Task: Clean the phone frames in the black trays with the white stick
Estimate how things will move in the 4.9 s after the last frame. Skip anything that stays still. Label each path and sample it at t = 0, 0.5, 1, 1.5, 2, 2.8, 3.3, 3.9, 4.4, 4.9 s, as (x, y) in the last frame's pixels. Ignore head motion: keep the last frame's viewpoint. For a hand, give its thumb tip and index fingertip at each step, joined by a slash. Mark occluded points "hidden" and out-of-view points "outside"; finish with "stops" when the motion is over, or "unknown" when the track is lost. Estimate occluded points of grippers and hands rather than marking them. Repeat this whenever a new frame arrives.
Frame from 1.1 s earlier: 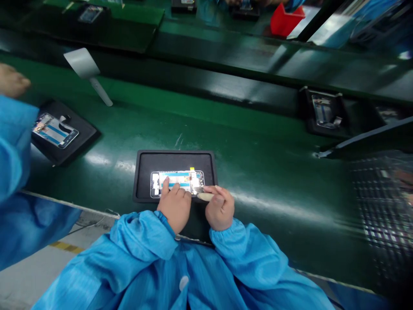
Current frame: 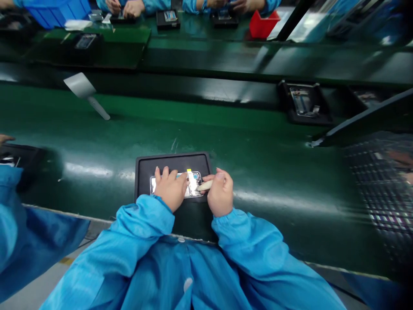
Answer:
white stick: (205, 186) (201, 185) (194, 178) (193, 178) (192, 177) (197, 173) (193, 178) stops
right hand: (218, 174)/(215, 170) (208, 168)/(205, 167) (201, 169)/(200, 164) (188, 175)/(184, 173) (197, 168)/(196, 166) (204, 160)/(200, 162) (199, 166)/(199, 163) (191, 167)/(188, 167) (198, 162)/(194, 162) (200, 161)/(198, 161)

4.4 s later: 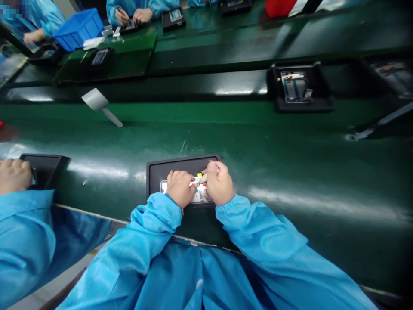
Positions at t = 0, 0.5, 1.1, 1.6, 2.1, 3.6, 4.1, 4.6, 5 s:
white stick: (203, 179) (205, 179) (206, 179) (206, 179) (206, 179) hidden (222, 178) (220, 180) (228, 165)
black tray with phone frame: (183, 183) (183, 183) (183, 183) (183, 183) (183, 183) (195, 193) (146, 199) (118, 173) (95, 153)
left hand: (195, 184)/(195, 182) (196, 184)/(197, 181) (198, 184)/(197, 182) (196, 184)/(197, 185) (196, 184)/(197, 185) (156, 176)/(149, 166) (111, 215)/(113, 212) unknown

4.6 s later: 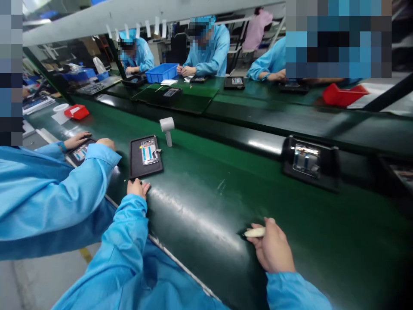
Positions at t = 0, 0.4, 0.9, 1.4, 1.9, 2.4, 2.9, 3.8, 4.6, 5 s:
white stick: (256, 232) (269, 220) hidden hidden hidden hidden hidden hidden hidden hidden
black tray with phone frame: (136, 183) (109, 157) stops
black tray with white tape strip and phone frame: hidden hidden hidden hidden hidden (285, 151) (285, 151) (280, 147) (230, 227) (223, 227)
black tray with phone frame: (310, 161) (310, 161) (311, 155) (300, 156) (289, 155) (306, 149) (334, 128) (355, 169) stops
right hand: (267, 216)/(264, 220) (278, 199)/(276, 202) (313, 182)/(326, 182) (294, 188)/(294, 189) (280, 177)/(289, 176) (317, 162)/(317, 168) (342, 137)/(340, 144) (276, 173)/(286, 176) (193, 273)/(195, 258) (272, 248)/(273, 241)

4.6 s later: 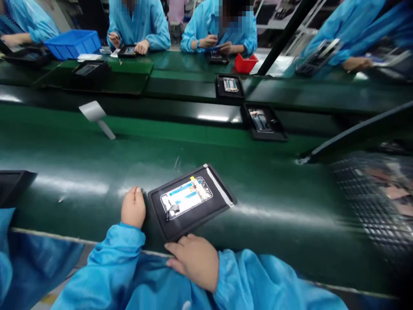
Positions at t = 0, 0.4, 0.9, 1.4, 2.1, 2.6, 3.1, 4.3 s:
white stick: hidden hidden hidden hidden (205, 208) (202, 209) (200, 210) (198, 196)
black tray with white tape strip and phone frame: (190, 201) (185, 203) (179, 205) stops
left hand: (140, 190)/(141, 186) (160, 209)/(158, 200) (186, 217)/(187, 214) (185, 220)/(188, 218) (185, 215)/(187, 215) (186, 214)/(188, 215) (186, 214)/(188, 215) (180, 198)/(179, 197)
right hand: (169, 259)/(168, 244) (223, 200)/(224, 194) (208, 211)/(206, 207) (194, 221)/(192, 220) (214, 197)/(209, 191) (208, 203)/(207, 195) (206, 203)/(201, 200) (205, 181)/(198, 182)

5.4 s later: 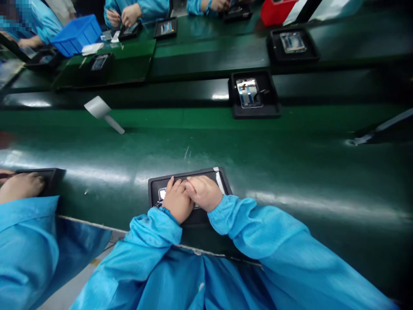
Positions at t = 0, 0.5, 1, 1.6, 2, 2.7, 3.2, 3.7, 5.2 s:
white stick: hidden (202, 182) (204, 182) (215, 183) (226, 174) hidden hidden hidden hidden
black tray with white tape strip and phone frame: (190, 196) (190, 196) (184, 200) (195, 219) (137, 196) (45, 181) stops
black tray with phone frame: (254, 93) (254, 93) (254, 93) (254, 93) (254, 93) (254, 93) (225, 90) (194, 179) (184, 199)
left hand: (192, 194)/(195, 187) (192, 188)/(193, 187) (149, 180)/(142, 174) (162, 199)/(165, 204) (97, 211)/(104, 212) (150, 181)/(144, 177) (152, 179)/(144, 175) (157, 184)/(155, 181) (189, 209)/(193, 205)
right hand: (187, 182)/(186, 184) (211, 169)/(206, 171) (215, 165)/(209, 166) (222, 163)/(218, 165) (233, 153)/(230, 157) (239, 130)/(241, 128) (239, 119)/(239, 118) (167, 227)/(171, 222) (196, 208)/(202, 211)

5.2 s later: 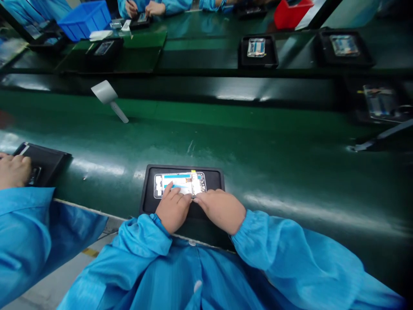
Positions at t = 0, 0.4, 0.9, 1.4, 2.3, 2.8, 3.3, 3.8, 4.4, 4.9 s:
white stick: hidden (221, 202) (206, 192) (204, 193) (203, 188) (201, 187) (198, 177) (198, 177) stops
left hand: (189, 200)/(192, 197) (188, 198)/(191, 197) (189, 198)/(192, 197) (189, 198)/(193, 197) (188, 182)/(189, 175) (186, 182)/(187, 181) stops
right hand: (196, 200)/(200, 203) (209, 179)/(207, 175) (213, 186)/(212, 179) (209, 188)/(206, 183) (209, 175)/(206, 171) (208, 171)/(203, 169) (204, 168)/(202, 163) (205, 168)/(203, 163) (187, 172)/(184, 174) (201, 165)/(196, 164)

